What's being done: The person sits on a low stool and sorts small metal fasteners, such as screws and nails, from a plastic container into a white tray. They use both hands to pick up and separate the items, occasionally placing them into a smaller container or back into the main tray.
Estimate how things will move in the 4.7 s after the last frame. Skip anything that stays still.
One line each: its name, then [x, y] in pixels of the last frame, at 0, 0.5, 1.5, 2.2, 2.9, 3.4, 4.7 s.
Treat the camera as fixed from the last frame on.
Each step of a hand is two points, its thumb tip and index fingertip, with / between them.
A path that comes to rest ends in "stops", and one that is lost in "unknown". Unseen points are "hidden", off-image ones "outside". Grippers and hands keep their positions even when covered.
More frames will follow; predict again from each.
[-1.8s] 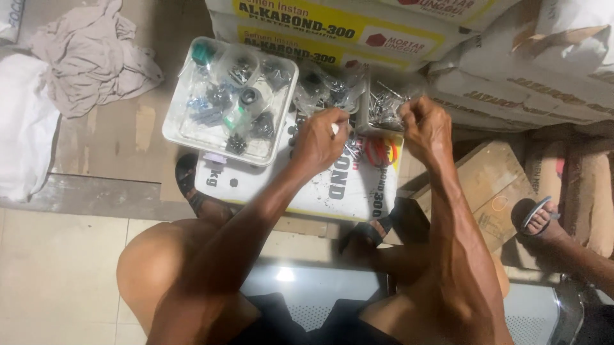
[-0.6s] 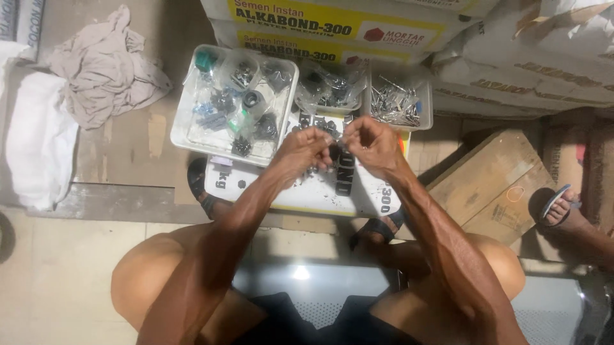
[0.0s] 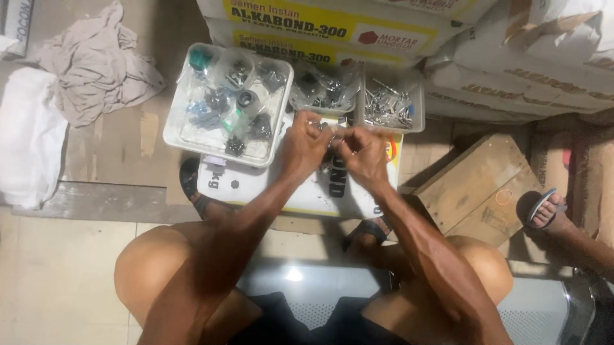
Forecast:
small metal screw: [335, 137] [336, 159] hidden [341, 140] [344, 133] [346, 152] [340, 132]
left hand: [331, 130]/[325, 127] [315, 138]/[316, 143] [312, 142]/[314, 144] [331, 153]/[337, 155] [332, 131]/[329, 127] [314, 143]/[315, 146] [330, 149]/[328, 150]
right hand: [338, 145]/[335, 139] [337, 167]/[338, 161] [333, 154]/[336, 145] [349, 146]/[344, 134] [345, 138]/[346, 127] [346, 162]/[347, 155] [352, 139]/[349, 131]

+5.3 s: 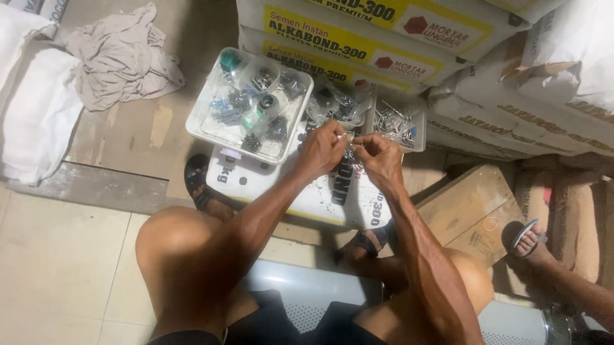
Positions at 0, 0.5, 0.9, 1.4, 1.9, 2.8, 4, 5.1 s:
left hand: [345, 141]/[344, 141] [325, 150]/[323, 151] [328, 114]/[333, 115] [328, 129]/[330, 131] [343, 144]/[345, 143] [334, 147]/[337, 151] [326, 145]/[329, 150] [330, 150]/[333, 152]
right hand: [357, 149]/[354, 142] [352, 165]/[354, 157] [339, 148]/[340, 142] [331, 152]/[335, 145] [357, 140]/[358, 140] [351, 148]/[352, 138] [354, 163]/[355, 158] [354, 147]/[353, 142]

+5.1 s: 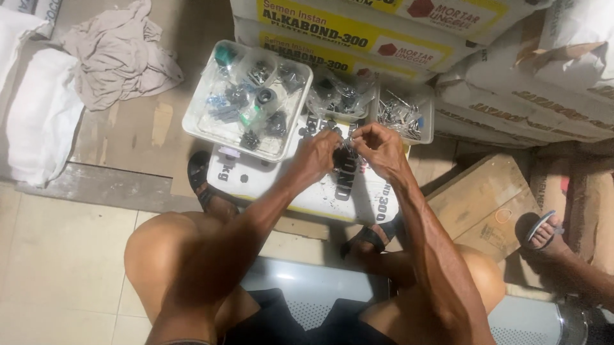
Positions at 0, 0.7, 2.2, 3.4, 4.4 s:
left hand: [329, 147]/[333, 149] [339, 136]/[341, 137] [337, 144]/[337, 146] [341, 139]/[346, 140] [326, 161]/[326, 163]
right hand: [354, 144]/[353, 139] [349, 148]/[355, 142] [357, 150]/[358, 144] [348, 145]/[349, 140] [346, 167]/[348, 158]

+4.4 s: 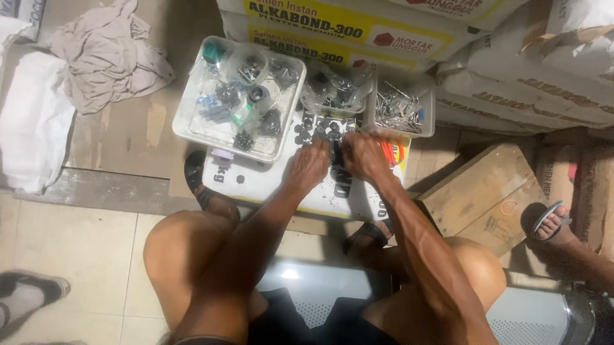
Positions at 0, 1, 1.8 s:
left hand: [323, 156]/[323, 158] [330, 135]/[333, 134] [323, 155]/[325, 148]
right hand: [345, 162]/[346, 152] [343, 146]/[337, 140] [349, 140]/[350, 137]

